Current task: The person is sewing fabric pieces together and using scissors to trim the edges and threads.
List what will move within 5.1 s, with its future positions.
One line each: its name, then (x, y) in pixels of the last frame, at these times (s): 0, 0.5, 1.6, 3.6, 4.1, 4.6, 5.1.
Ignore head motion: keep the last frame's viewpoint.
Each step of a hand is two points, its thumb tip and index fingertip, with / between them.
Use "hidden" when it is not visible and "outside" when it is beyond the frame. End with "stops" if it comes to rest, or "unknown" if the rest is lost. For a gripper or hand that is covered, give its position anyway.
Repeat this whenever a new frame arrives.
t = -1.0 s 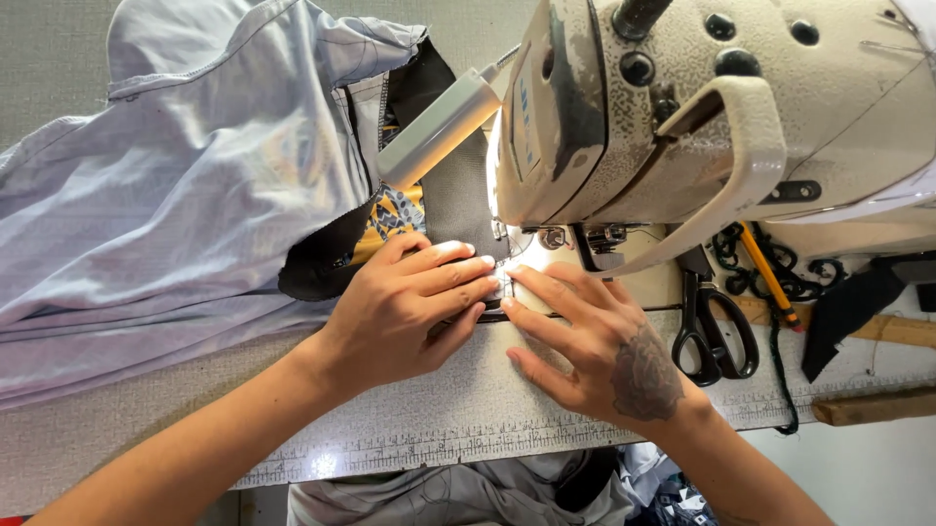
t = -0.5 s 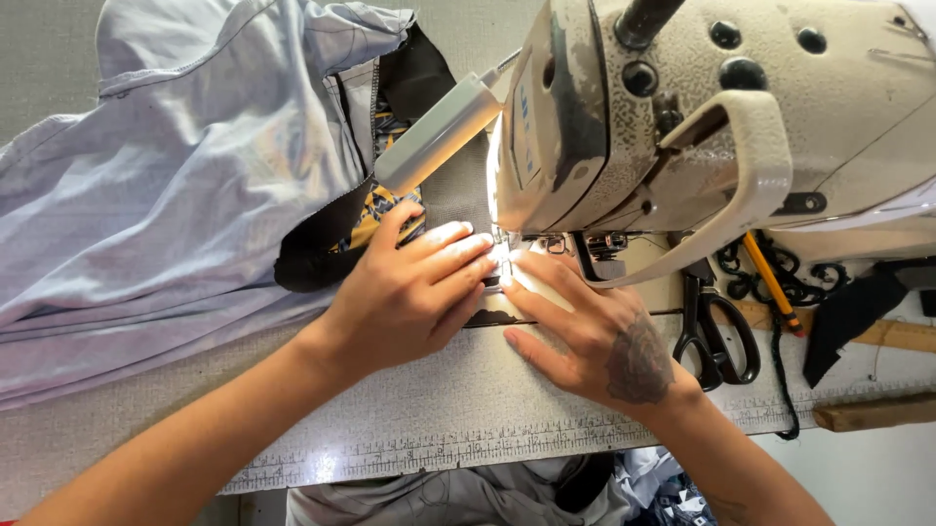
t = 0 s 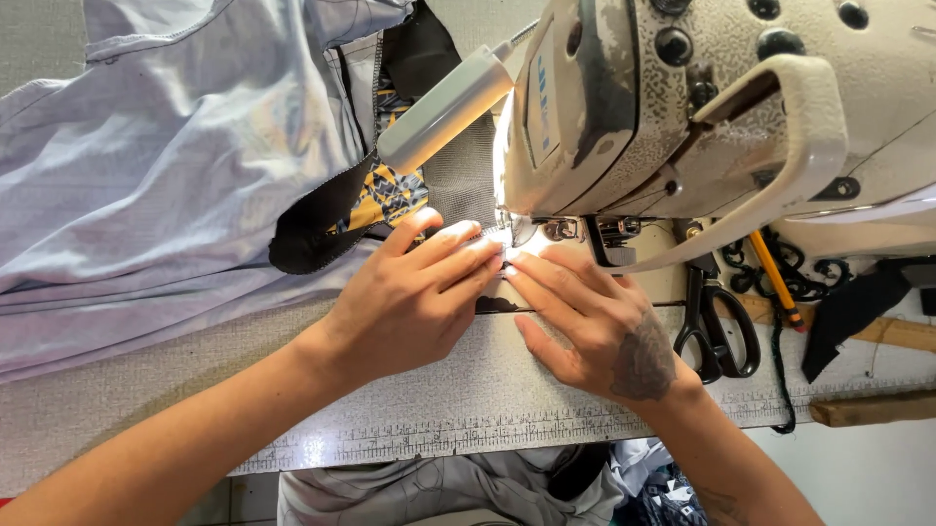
light lavender shirt with black trim: (212, 164) (214, 150) (203, 140) (99, 133) (122, 204) (58, 254) (19, 282)
black tailor's scissors: (706, 300) (706, 300) (706, 300) (706, 300) (698, 317) (553, 442) (609, 402)
left hand: (482, 277)/(496, 264) (473, 282)/(492, 255) (479, 260)/(493, 222) (329, 239)/(310, 154) (391, 368)/(364, 293) (344, 328)/(337, 307) (362, 369)/(372, 356)
right hand: (517, 308)/(512, 272) (514, 303)/(508, 263) (512, 297)/(520, 239) outside (681, 357)/(691, 319) (601, 501)/(594, 502) unknown

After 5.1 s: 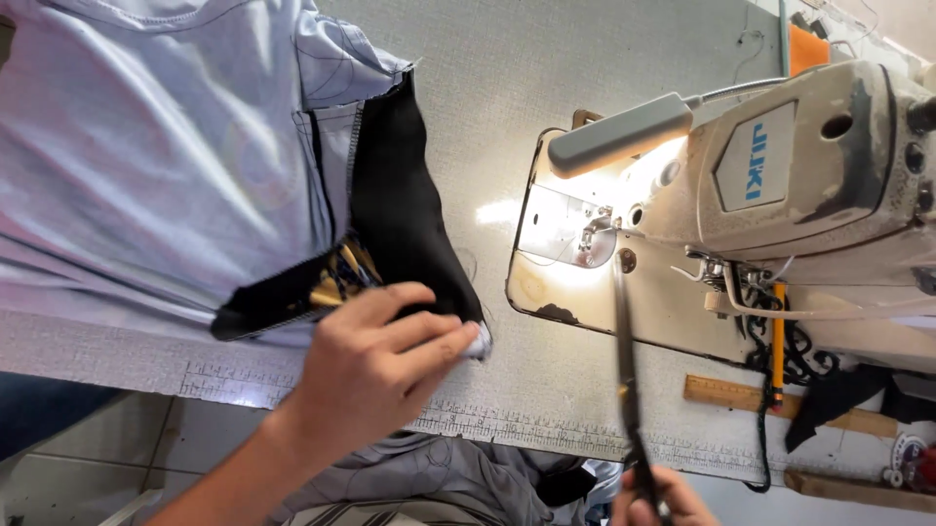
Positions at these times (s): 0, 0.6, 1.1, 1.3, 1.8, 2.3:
light lavender shirt with black trim: (190, 168) (319, 293) (238, 404) (364, 361) (327, 315) (377, 298)
black tailor's scissors: (619, 430) (745, 384) stops
left hand: (469, 340)/(478, 332) (476, 503)/(523, 427) (78, 124)/(93, 105) (306, 209)/(304, 149) (577, 368)/(567, 358) (493, 282)/(491, 278)

